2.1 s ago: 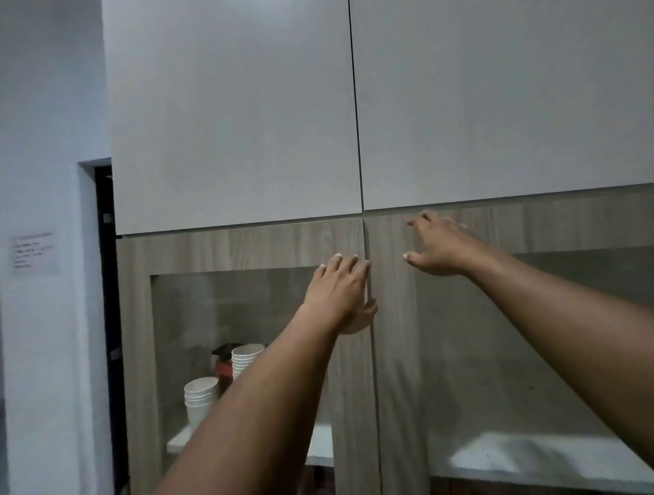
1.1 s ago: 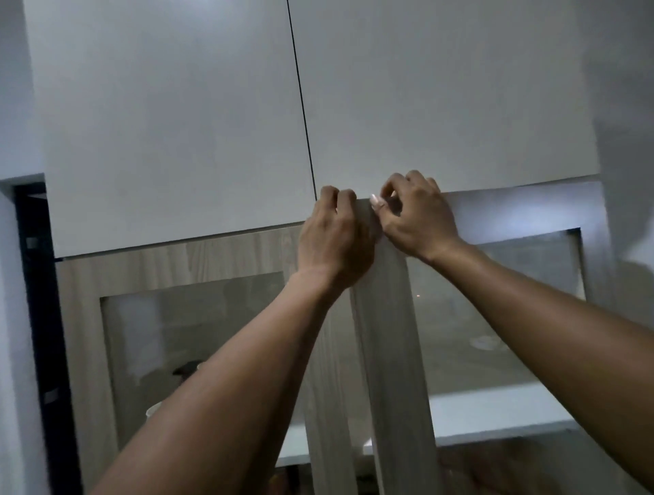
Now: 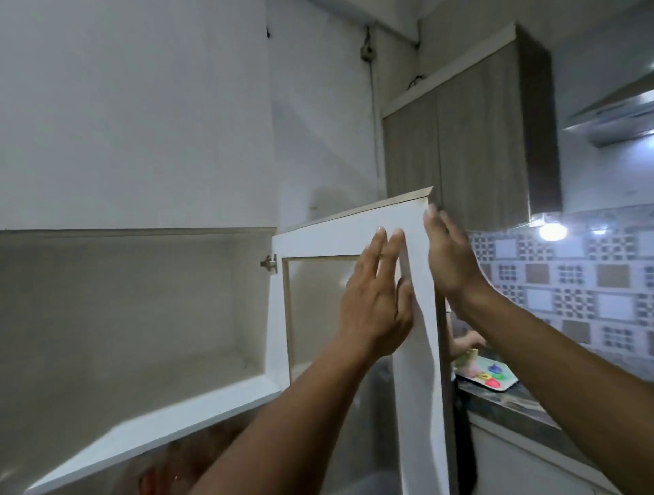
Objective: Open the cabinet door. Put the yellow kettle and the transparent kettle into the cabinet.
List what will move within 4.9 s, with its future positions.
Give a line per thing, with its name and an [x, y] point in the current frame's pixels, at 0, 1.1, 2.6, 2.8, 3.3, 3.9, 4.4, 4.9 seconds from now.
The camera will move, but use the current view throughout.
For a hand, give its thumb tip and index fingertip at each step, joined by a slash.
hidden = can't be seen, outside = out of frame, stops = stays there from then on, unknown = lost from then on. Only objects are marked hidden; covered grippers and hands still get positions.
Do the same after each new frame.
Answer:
wood-framed glass cabinet door: [353, 378] [378, 360] hidden hidden hidden hidden hidden [302, 309]
yellow plastic kettle: hidden hidden hidden hidden hidden outside outside [216, 342]
transparent kettle with green lid: hidden hidden hidden hidden hidden hidden outside [158, 358]
left hand: [408, 274]/[397, 229] [446, 285]/[446, 254] unknown
right hand: [430, 205]/[408, 210] [470, 277]/[484, 242] outside unknown

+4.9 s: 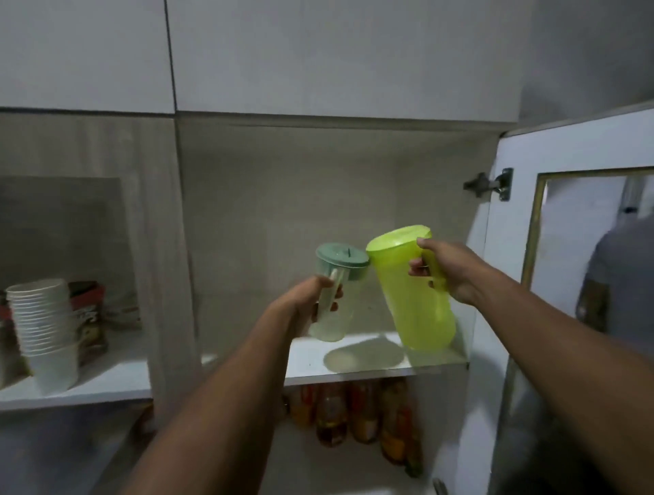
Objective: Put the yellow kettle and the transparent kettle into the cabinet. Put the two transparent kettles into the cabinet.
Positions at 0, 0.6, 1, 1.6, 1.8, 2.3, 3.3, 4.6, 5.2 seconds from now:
yellow plastic kettle: [412, 289] [395, 272] [384, 261] stops
transparent kettle with green lid: [337, 292] [356, 268] stops
transparent kettle with green lid: outside outside outside outside outside outside outside outside [356, 318]
transparent kettle with green lid: hidden hidden hidden hidden hidden hidden hidden outside [286, 333]
left hand: [331, 284]/[343, 292] [359, 268]/[362, 271] [360, 267]/[361, 269] [352, 259]/[341, 271] [339, 272]/[335, 286] [126, 361]/[132, 387] unknown
right hand: [416, 241]/[412, 252] [406, 250]/[403, 255] [395, 243]/[393, 248] [391, 248]/[404, 249] [378, 265]/[387, 266] [162, 345]/[168, 351] outside outside [360, 275]/[353, 293]

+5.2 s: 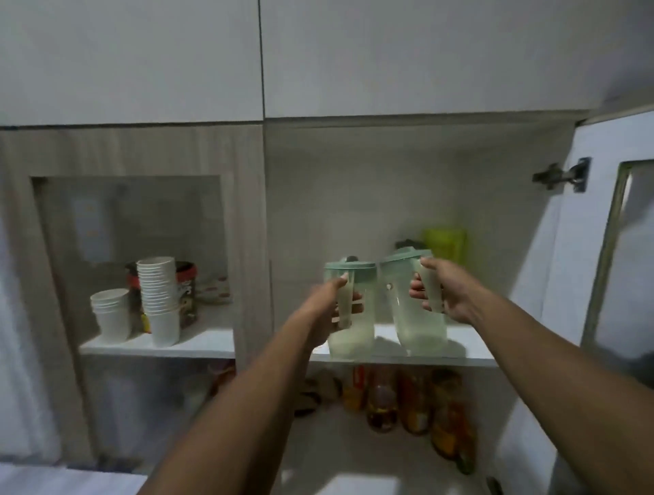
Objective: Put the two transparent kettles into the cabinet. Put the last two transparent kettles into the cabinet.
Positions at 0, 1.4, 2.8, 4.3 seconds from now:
transparent kettle with green lid: [414, 302] [380, 262] hidden hidden
transparent kettle with green lid: [350, 309] [352, 264] hidden hidden
left hand: [346, 277]/[359, 293] [355, 256]/[353, 266] outside unknown
right hand: [420, 261]/[413, 278] [386, 253]/[384, 264] outside outside

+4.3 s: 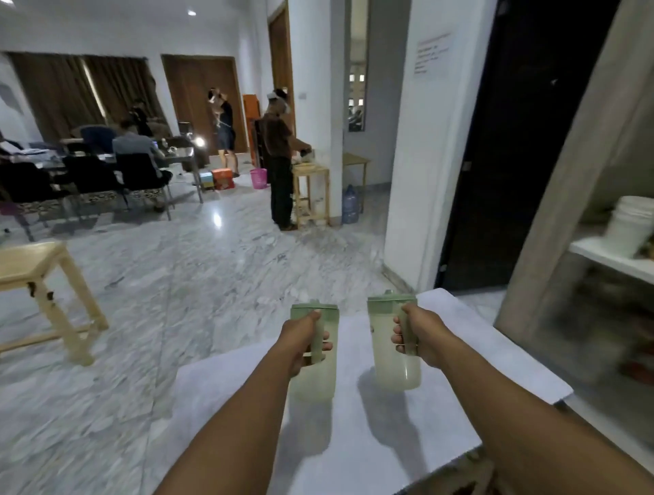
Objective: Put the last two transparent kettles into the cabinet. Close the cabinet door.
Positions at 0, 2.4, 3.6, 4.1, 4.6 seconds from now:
transparent kettle with green lid: [394, 342] outside outside stops
transparent kettle with green lid: [314, 351] outside outside stops
left hand: [322, 313]/[323, 328] outside unknown
right hand: [404, 308]/[397, 321] outside unknown

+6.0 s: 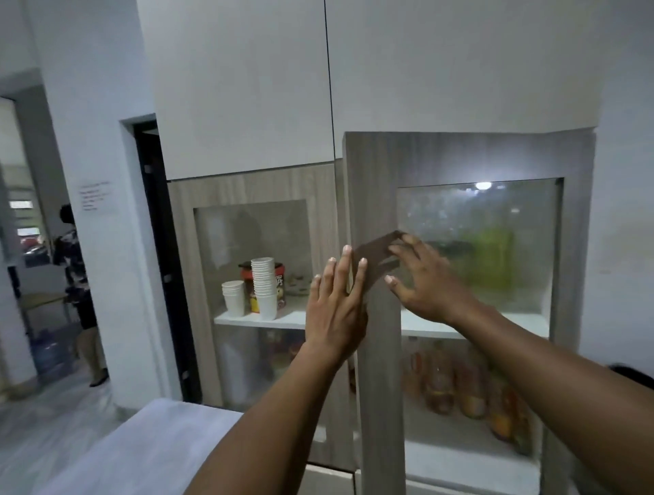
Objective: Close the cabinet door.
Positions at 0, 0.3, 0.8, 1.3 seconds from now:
wood-framed glass cabinet door: [472, 332] [450, 309] [448, 292] [449, 293]
left hand: [361, 309]/[360, 260] [340, 288]/[341, 250] [343, 291]/[344, 257] [346, 295]/[350, 263]
right hand: [387, 277]/[390, 243] [363, 278]/[365, 238] [364, 277]/[362, 243] [375, 276]/[363, 244]

